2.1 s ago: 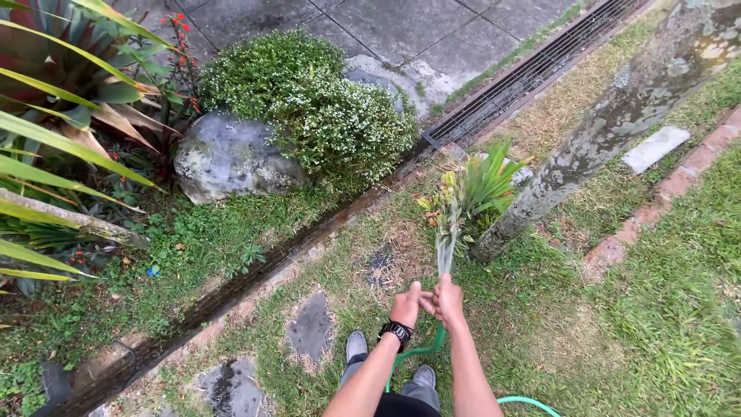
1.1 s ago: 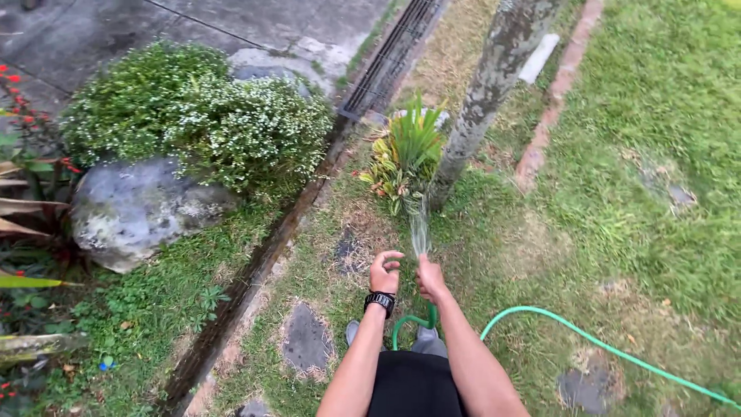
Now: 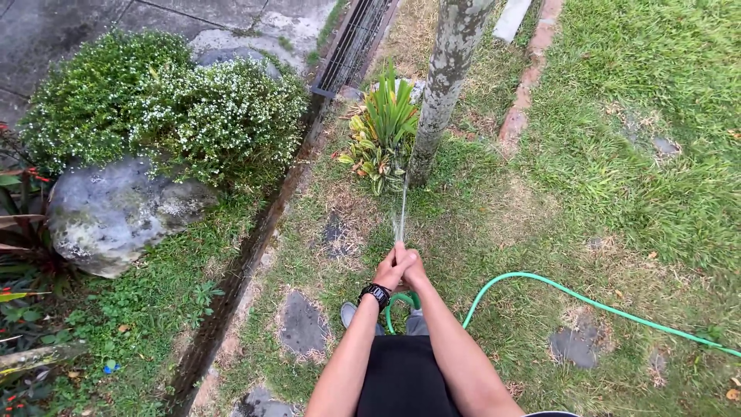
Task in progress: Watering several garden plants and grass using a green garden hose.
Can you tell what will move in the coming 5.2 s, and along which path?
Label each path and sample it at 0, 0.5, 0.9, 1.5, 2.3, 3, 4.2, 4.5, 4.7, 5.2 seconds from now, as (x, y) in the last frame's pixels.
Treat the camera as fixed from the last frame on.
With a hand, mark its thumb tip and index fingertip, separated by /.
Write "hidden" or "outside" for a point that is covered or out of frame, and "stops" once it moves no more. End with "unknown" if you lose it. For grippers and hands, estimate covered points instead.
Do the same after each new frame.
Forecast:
green garden hose: (408, 299) (409, 299) (407, 293) (412, 297) (422, 300) (409, 294) (413, 298) (413, 298) (417, 300) (432, 307)
left hand: (413, 256)/(403, 244) (406, 248)/(391, 233) (382, 231)/(377, 221) (401, 238)/(399, 231) (416, 241)/(411, 228) (390, 235)/(382, 221) (398, 242)/(392, 229) (399, 244)/(394, 232) (396, 244)/(391, 232) (408, 243)/(402, 232)
right hand: (398, 241)/(395, 265) (396, 233)/(391, 253) (406, 239)/(412, 256) (400, 237)/(400, 254) (413, 233)/(414, 254) (391, 228)/(391, 250) (424, 229)/(425, 249) (423, 230)/(424, 249) (431, 228)/(426, 251) (446, 234)/(441, 258)

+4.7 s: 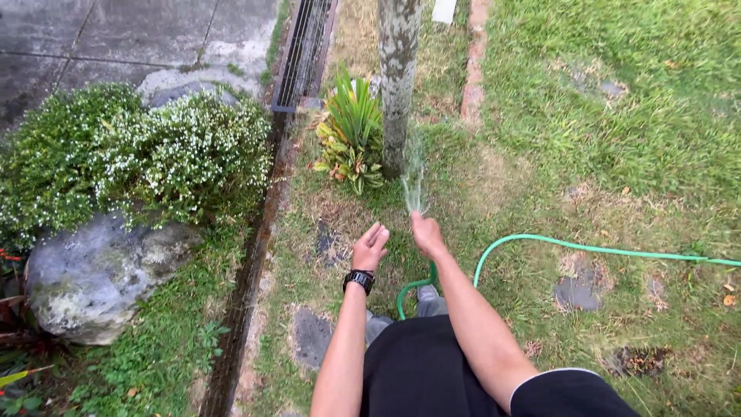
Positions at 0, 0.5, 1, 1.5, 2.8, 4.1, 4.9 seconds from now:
green garden hose: (417, 283) (432, 286) (443, 264) (444, 249) (462, 262) (505, 295) (395, 372)
left hand: (385, 233)/(377, 223) (396, 229)/(388, 221) (426, 229)/(410, 224) (427, 233)/(409, 232) (422, 187)/(423, 179) (413, 251)/(413, 244) (295, 342)/(294, 329)
right hand: (415, 211)/(414, 234) (430, 214)/(430, 237) (437, 210)/(444, 233) (445, 214)/(453, 234) (443, 189)/(442, 215) (437, 246)/(442, 270) (287, 343)/(301, 354)

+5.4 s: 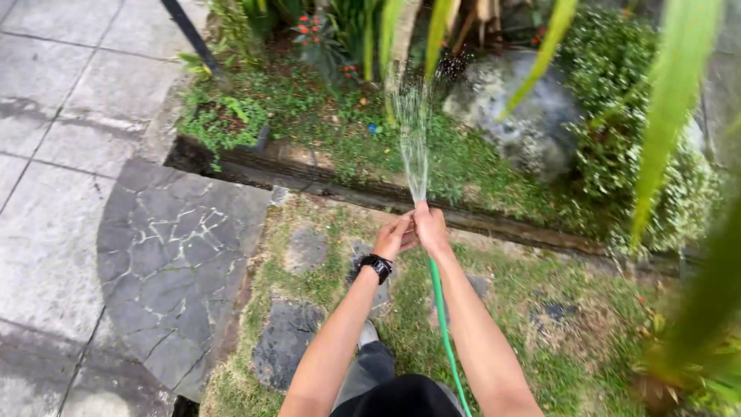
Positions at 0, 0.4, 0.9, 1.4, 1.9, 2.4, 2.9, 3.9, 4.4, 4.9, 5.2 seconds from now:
green garden hose: (443, 324) (387, 249) (314, 187) (246, 114) (264, 146) (257, 162) (244, 165) (265, 173) (266, 179) (271, 178) (270, 165)
left hand: (406, 216)/(416, 212) (338, 174)/(348, 170) (304, 143)/(299, 132) (238, 54)/(235, 49) (248, 120)/(251, 121) (225, 124)/(237, 129) (225, 129)/(234, 131) (234, 140)/(241, 141) (222, 135)/(229, 137) (214, 128)/(220, 131) (212, 112)/(216, 115)
right hand: (422, 203)/(410, 221) (346, 136)/(348, 158) (251, 73)/(260, 93) outside (241, 89)/(249, 110) (226, 116)/(233, 133) (228, 124)/(232, 142) (240, 132)/(242, 149) (245, 134)/(253, 152) (247, 121)/(257, 140) (252, 108)/(256, 125)

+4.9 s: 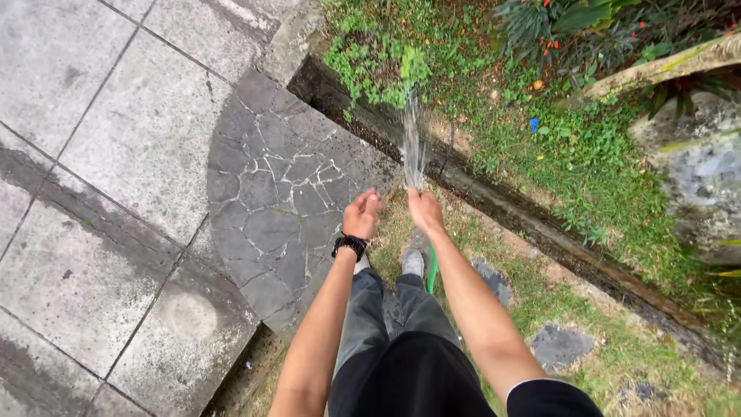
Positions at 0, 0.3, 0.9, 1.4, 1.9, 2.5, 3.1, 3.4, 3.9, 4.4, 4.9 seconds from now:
green garden hose: (433, 272) (436, 257) (433, 260) (420, 269) (421, 271) (424, 265) (399, 276) (402, 273) (410, 275) (404, 278) (410, 276)
left hand: (375, 196)/(374, 190) (378, 180)/(376, 172) (386, 192)/(385, 184) (376, 197)/(375, 188) (372, 203)/(371, 195) (372, 205)/(373, 199) (373, 206)/(375, 200) (373, 201)/(375, 195) (368, 206)/(372, 199) (375, 203)/(379, 197) (376, 209)/(380, 203)
right hand: (413, 187)/(416, 205) (422, 171)/(422, 193) (416, 183)/(418, 203) (398, 189)/(404, 206) (404, 197)/(406, 217) (393, 188)/(399, 208) (391, 187)/(392, 206) (394, 186)/(393, 206) (391, 200)/(392, 221) (397, 206)/(397, 227) (394, 210)/(394, 224)

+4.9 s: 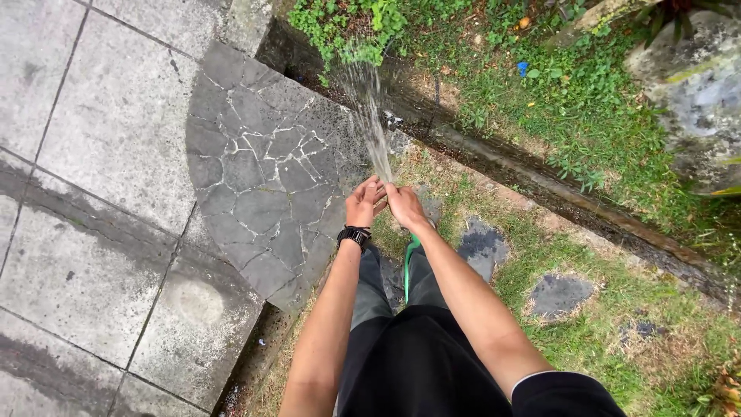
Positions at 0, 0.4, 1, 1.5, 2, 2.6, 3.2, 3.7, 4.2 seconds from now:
green garden hose: (410, 251) (409, 250) (413, 251) (410, 256) (410, 265) (432, 275) (456, 293) (484, 310) (481, 299)
left hand: (371, 184)/(376, 177) (367, 183)/(372, 175) (377, 181)/(381, 176) (372, 188)/(378, 182) (365, 193)/(370, 187) (403, 206)/(407, 202) (466, 223)/(468, 219) (500, 246)/(500, 241) (488, 239)/(490, 233)
right hand: (389, 183)/(392, 199) (383, 180)/(386, 202) (404, 183)/(407, 203) (401, 192)/(400, 214) (386, 194)/(386, 213) (439, 211)/(431, 231) (492, 241)/(477, 257) (536, 269)/(526, 286) (522, 252)/(505, 268)

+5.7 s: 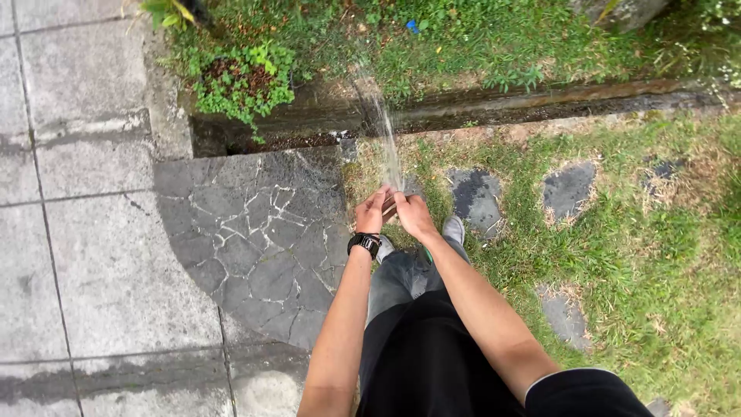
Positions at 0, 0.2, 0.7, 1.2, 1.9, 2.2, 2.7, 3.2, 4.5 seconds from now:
green garden hose: (430, 256) (437, 257) (450, 255) (473, 240) (512, 222) (487, 215) (474, 235) (437, 249) (351, 225)
left hand: (380, 190)/(388, 185) (395, 192)/(402, 187) (436, 200)/(441, 196) (458, 201)/(461, 195) (496, 179)/(494, 177) (476, 172)/(479, 168) (426, 179)/(433, 177) (373, 187)/(382, 178) (282, 173)/(293, 166)
right hand: (399, 194)/(399, 209) (417, 197)/(417, 213) (456, 207)/(451, 225) (499, 200)/(490, 218) (551, 180)/(541, 200) (502, 169)/(494, 188) (446, 180)/(437, 195) (390, 180)/(393, 195) (284, 162)/(299, 183)

